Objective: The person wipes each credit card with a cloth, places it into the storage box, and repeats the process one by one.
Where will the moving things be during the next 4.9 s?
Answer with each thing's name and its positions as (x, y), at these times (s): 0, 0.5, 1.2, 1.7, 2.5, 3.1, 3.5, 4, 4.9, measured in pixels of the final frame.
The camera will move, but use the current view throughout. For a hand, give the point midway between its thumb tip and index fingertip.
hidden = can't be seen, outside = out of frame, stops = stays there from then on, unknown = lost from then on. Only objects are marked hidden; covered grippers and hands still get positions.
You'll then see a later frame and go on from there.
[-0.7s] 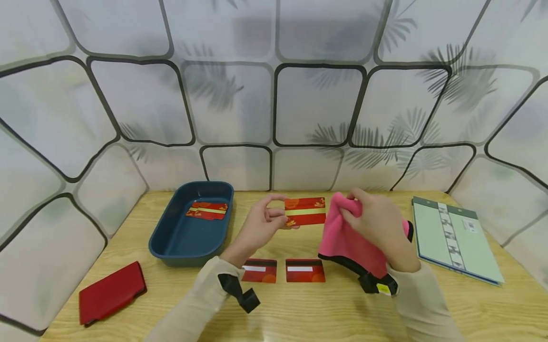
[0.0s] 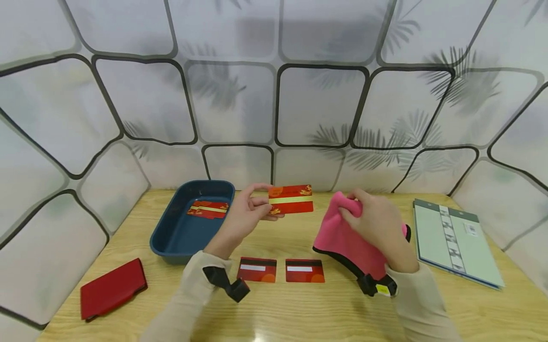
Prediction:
pink cloth with black trim: (354, 242) (351, 244) (349, 246) (347, 248) stops
red credit card: (290, 199) (240, 189) (211, 205) stops
left hand: (271, 195) (224, 185) (197, 199) (196, 202) (199, 188) (230, 215) (250, 256) (252, 268) (254, 260)
right hand: (344, 205) (342, 206) (338, 209) (335, 212) stops

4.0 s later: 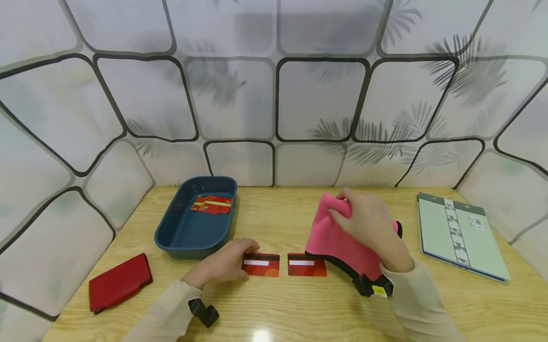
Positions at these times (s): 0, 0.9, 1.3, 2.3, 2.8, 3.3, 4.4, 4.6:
pink cloth with black trim: (346, 243) (346, 243) (347, 243) (330, 252) (323, 255) (326, 255) (333, 250) (335, 250)
red credit card: (260, 265) (258, 258) (267, 252) (293, 220) (302, 210) hidden (296, 222) (296, 220)
left hand: (254, 262) (256, 255) (256, 243) (281, 218) (297, 216) (302, 221) (292, 217) (291, 215)
right hand: (333, 207) (334, 208) (335, 207) (318, 218) (307, 227) (306, 226) (315, 219) (317, 218)

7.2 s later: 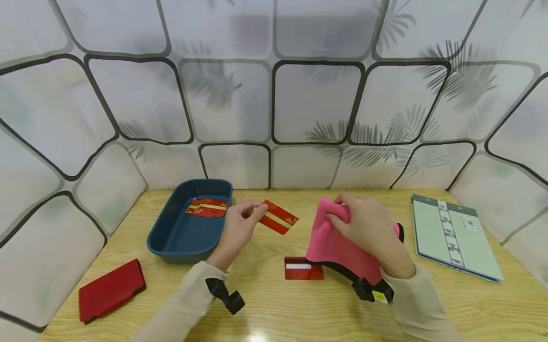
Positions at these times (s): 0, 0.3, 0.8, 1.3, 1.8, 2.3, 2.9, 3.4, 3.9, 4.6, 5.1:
pink cloth with black trim: (346, 246) (345, 246) (334, 252) (319, 265) (321, 265) (323, 263) (329, 259) (338, 252) (349, 247) (353, 242) (351, 243)
red credit card: (277, 218) (283, 208) (288, 213) (295, 220) (298, 222) (299, 222) (290, 232) (293, 226) (294, 223) (297, 220) (285, 218)
left hand: (268, 207) (269, 214) (275, 217) (289, 225) (292, 230) (290, 230) (288, 228) (282, 224) (280, 222) (281, 218) (280, 224)
right hand: (331, 213) (330, 213) (317, 223) (299, 237) (301, 237) (304, 236) (311, 230) (321, 221) (332, 215) (338, 211) (336, 211)

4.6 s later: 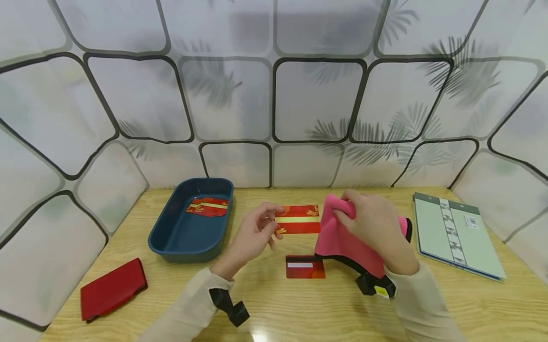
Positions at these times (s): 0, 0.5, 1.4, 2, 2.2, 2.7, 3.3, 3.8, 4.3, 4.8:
pink cloth with black trim: (355, 241) (353, 242) (349, 245) (347, 246) (346, 247) (344, 247) (343, 248) (345, 247) stops
red credit card: (298, 219) (287, 217) (267, 197) (204, 195) (204, 202) (204, 202) (211, 203) stops
left hand: (282, 217) (281, 223) (254, 203) (192, 194) (189, 194) (194, 193) (201, 193) (203, 191) (234, 214) (273, 242)
right hand: (339, 210) (337, 210) (333, 212) (330, 214) (330, 214) (329, 214) (327, 215) (329, 215) (330, 214) (332, 212)

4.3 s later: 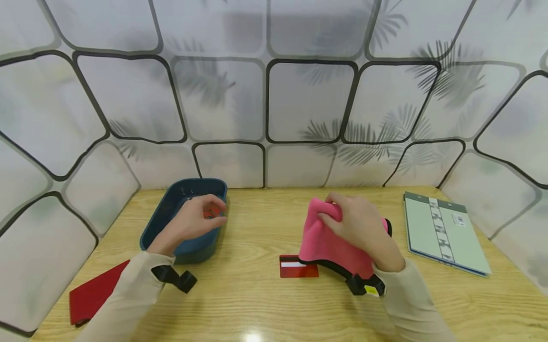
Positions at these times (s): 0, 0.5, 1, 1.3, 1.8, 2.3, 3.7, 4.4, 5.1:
pink cloth with black trim: (338, 245) (341, 244) (343, 243) (343, 243) (344, 243) (343, 242) (313, 262) (313, 260) (322, 257)
red credit card: (299, 267) (299, 267) (299, 267) (299, 267) (299, 264) (296, 255) (291, 219) (292, 219) (284, 229)
left hand: (228, 214) (266, 242) (284, 262) (284, 262) (285, 266) (281, 253) (284, 224) stops
right hand: (323, 213) (325, 211) (328, 210) (327, 211) (328, 211) (329, 208) (293, 235) (296, 231) (306, 226)

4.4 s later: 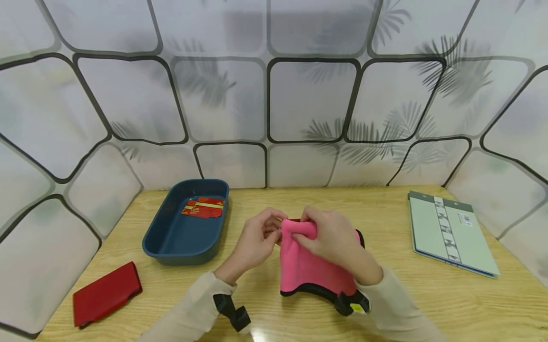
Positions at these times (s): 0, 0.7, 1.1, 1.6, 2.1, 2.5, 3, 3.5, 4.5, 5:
pink cloth with black trim: (316, 262) (325, 258) (334, 253) (351, 246) (351, 244) (349, 244) (346, 245) (342, 248) (312, 260) (312, 259)
red credit card: (294, 220) (286, 231) (290, 227) (294, 224) (292, 219) (294, 212) (287, 214) (279, 208) (289, 217) (290, 219)
left hand: (285, 224) (282, 224) (279, 222) (277, 220) (277, 219) (276, 214) (274, 216) (265, 216) (282, 223) (285, 223)
right hand: (298, 232) (308, 227) (319, 222) (335, 214) (336, 212) (334, 212) (331, 213) (326, 216) (295, 232) (293, 231)

